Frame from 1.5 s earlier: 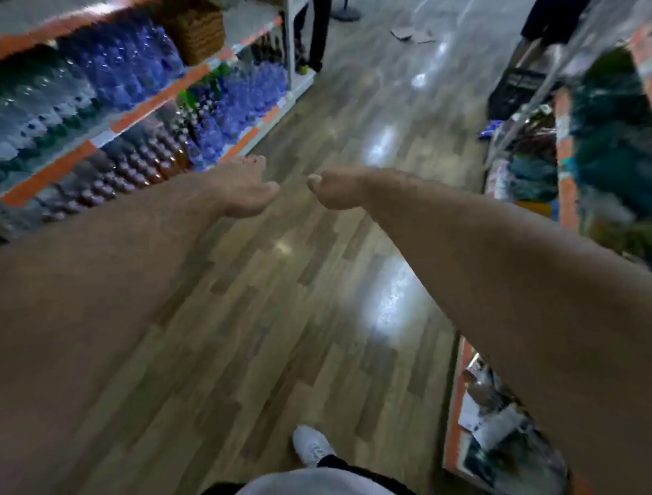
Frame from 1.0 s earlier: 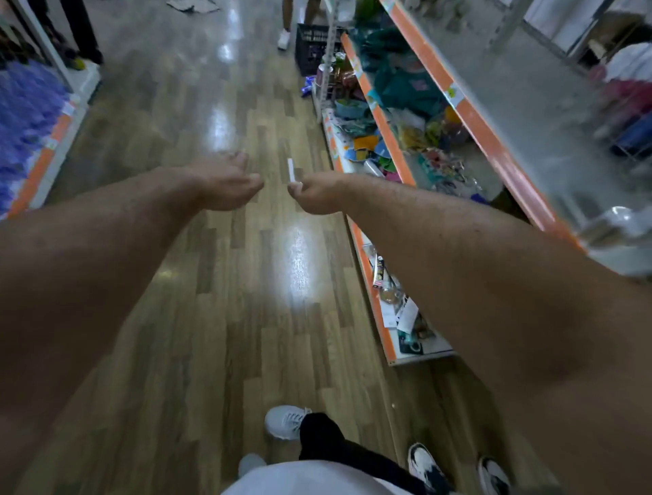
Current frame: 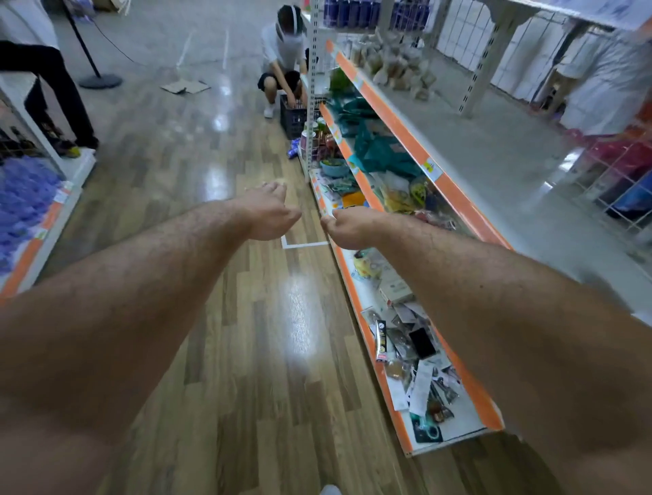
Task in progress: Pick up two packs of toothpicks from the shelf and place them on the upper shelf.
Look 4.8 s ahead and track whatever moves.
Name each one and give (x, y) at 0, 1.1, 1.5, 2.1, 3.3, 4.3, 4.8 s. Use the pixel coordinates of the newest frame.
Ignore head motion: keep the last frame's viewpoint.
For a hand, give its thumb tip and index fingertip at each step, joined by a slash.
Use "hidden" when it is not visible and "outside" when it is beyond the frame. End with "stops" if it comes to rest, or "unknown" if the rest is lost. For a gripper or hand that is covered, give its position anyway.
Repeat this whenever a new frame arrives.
left hand: (295, 208)/(278, 181) (280, 75)/(272, 68) (290, 54)/(283, 47) (275, 28)/(272, 30) (353, 36)/(361, 42) (351, 52)/(364, 48) (352, 53)/(364, 49)
right hand: (328, 217)/(338, 219) (295, 79)/(305, 90) (303, 55)/(310, 67) (285, 33)/(294, 42) (355, 41)/(364, 53) (362, 54)/(369, 53) (364, 53)/(369, 55)

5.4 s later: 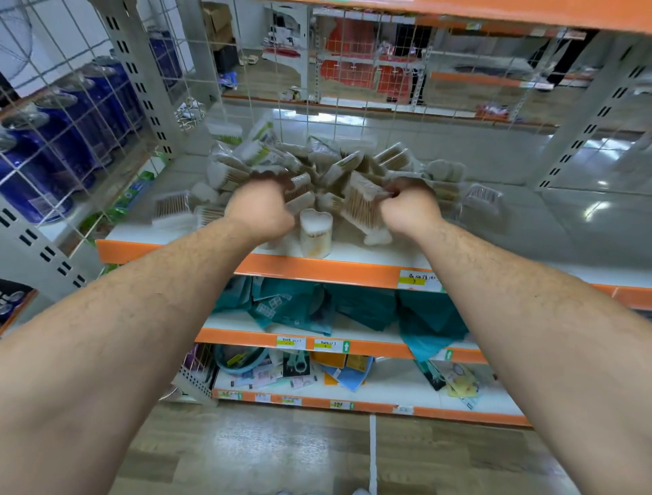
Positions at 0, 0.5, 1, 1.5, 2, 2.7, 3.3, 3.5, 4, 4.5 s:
toothpick pack with green and white label: hidden hidden hidden (295, 204) (303, 188) (297, 205) (297, 203) (301, 202) (312, 163) (309, 182)
toothpick pack with green and white label: (364, 202) (368, 206) (393, 203) (380, 203) (377, 187) (369, 199) (369, 198) (373, 184) stops
left hand: (296, 207)/(293, 190) (294, 224)/(286, 213) (289, 216)/(314, 191) (279, 194)/(286, 186) (304, 175)/(296, 170) (308, 177)/(297, 181) (311, 181)/(304, 181) (312, 178)/(304, 178) (288, 164)/(297, 157) (301, 180)/(302, 174)
right hand: (384, 192)/(377, 195) (383, 199)/(380, 198) (412, 181)/(392, 171) (395, 191)/(397, 189) (383, 173)/(390, 172) (373, 173)/(374, 174) (367, 181)/(371, 184) (380, 188)/(376, 180) (374, 182)/(376, 179) (373, 182)/(372, 159)

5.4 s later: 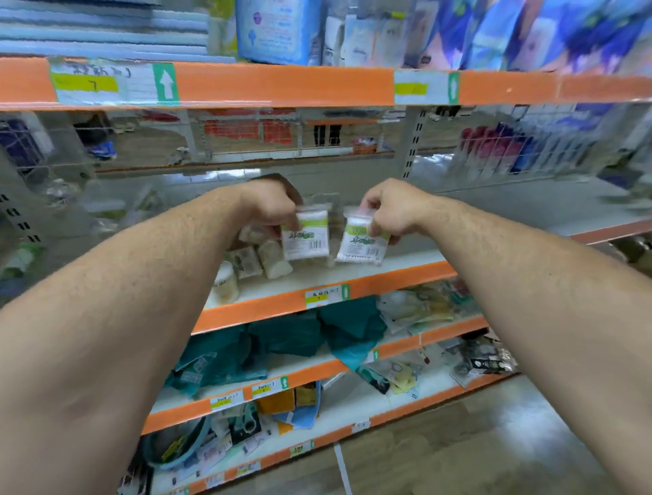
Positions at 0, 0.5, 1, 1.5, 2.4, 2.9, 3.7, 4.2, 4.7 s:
toothpick pack with green and white label: (307, 233) (563, 238) outside outside (632, 175) (571, 174) (545, 184) stops
toothpick pack with green and white label: (363, 238) (627, 247) outside outside outside (619, 168) (550, 173) stops
left hand: (297, 226)/(298, 221) (552, 227)/(558, 227) outside outside (625, 169)/(626, 167) (568, 169)/(561, 167) (541, 177)/(533, 173) (542, 172)/(534, 168) (546, 176)/(540, 172)
right hand: (373, 233)/(365, 224) outside/(638, 226) outside outside outside (618, 162)/(632, 159) (556, 162)/(546, 162) unknown

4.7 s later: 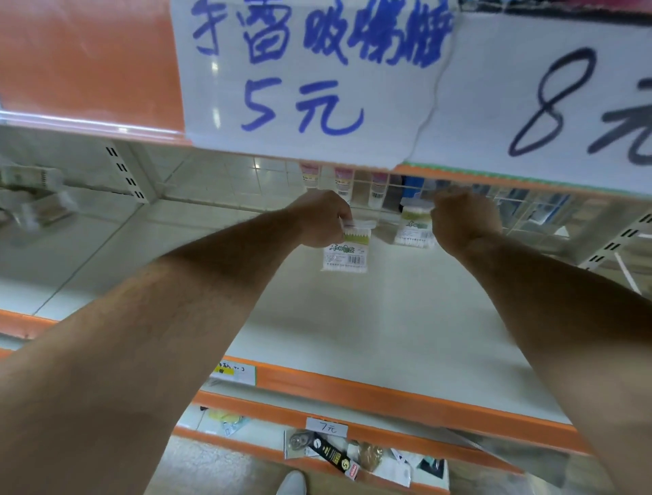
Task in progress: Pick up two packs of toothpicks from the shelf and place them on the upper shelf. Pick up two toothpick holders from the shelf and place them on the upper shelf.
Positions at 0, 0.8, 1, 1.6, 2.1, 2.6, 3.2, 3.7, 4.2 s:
toothpick pack with green and white label: (347, 248) (418, 234) (424, 236) (424, 234) (419, 234) stops
left hand: (342, 233)/(350, 222) (412, 221)/(418, 219) (418, 222)/(420, 218) (413, 217)/(424, 213) (405, 234)/(413, 203) (193, 265)/(184, 214) outside outside outside
right hand: (443, 207)/(444, 196) (630, 274)/outside (634, 275)/outside (597, 258)/(620, 282) (504, 237)/(506, 251) (246, 264)/(247, 224) outside outside outside

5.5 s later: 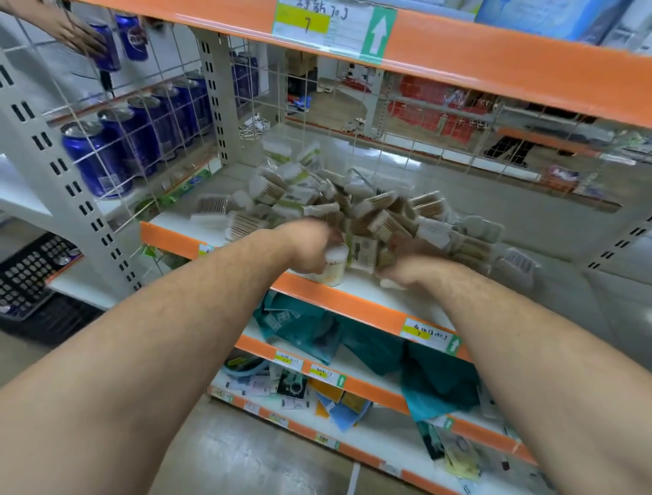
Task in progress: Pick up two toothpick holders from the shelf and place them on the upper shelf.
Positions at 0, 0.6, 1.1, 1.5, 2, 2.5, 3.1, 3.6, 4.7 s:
round clear toothpick holder: (334, 264) (334, 250) (368, 228) (414, 245) (578, 305) outside outside outside outside
round clear toothpick holder: (391, 274) (388, 254) (428, 240) (482, 260) outside outside hidden hidden outside
left hand: (321, 263)/(341, 237) (335, 248)/(327, 234) (376, 212)/(371, 209) (414, 225)/(424, 223) (570, 295)/(585, 280) outside outside unknown
right hand: (376, 269)/(386, 251) (377, 249)/(397, 216) (418, 209)/(429, 227) (472, 232)/(492, 245) outside outside unknown

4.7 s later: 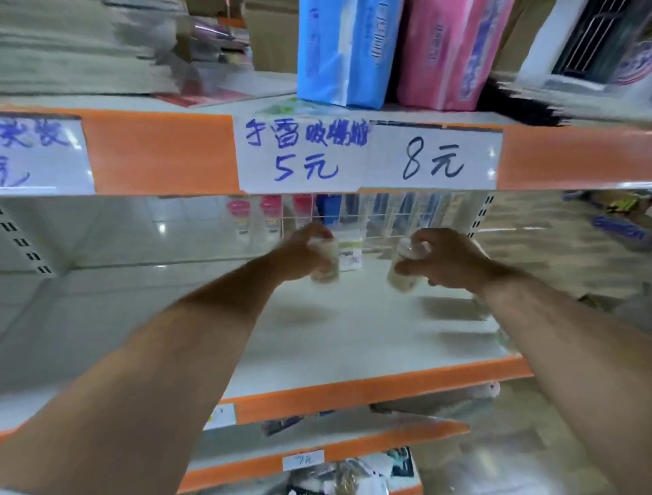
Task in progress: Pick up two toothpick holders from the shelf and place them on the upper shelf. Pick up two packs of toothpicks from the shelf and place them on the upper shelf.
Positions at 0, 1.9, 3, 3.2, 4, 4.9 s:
round clear toothpick holder: (325, 260) (220, 271) (282, 257) (282, 258) (286, 260) hidden
round clear toothpick holder: (406, 265) (275, 247) hidden hidden hidden hidden
left hand: (324, 264)/(329, 241) (219, 284)/(219, 251) (274, 270)/(282, 242) (272, 270)/(280, 234) (273, 267)/(279, 229) (265, 268)/(254, 236)
right hand: (392, 270)/(407, 249) (262, 246)/(277, 221) (349, 221)/(356, 232) (342, 222)/(351, 233) (331, 220)/(340, 228) (306, 266)/(314, 251)

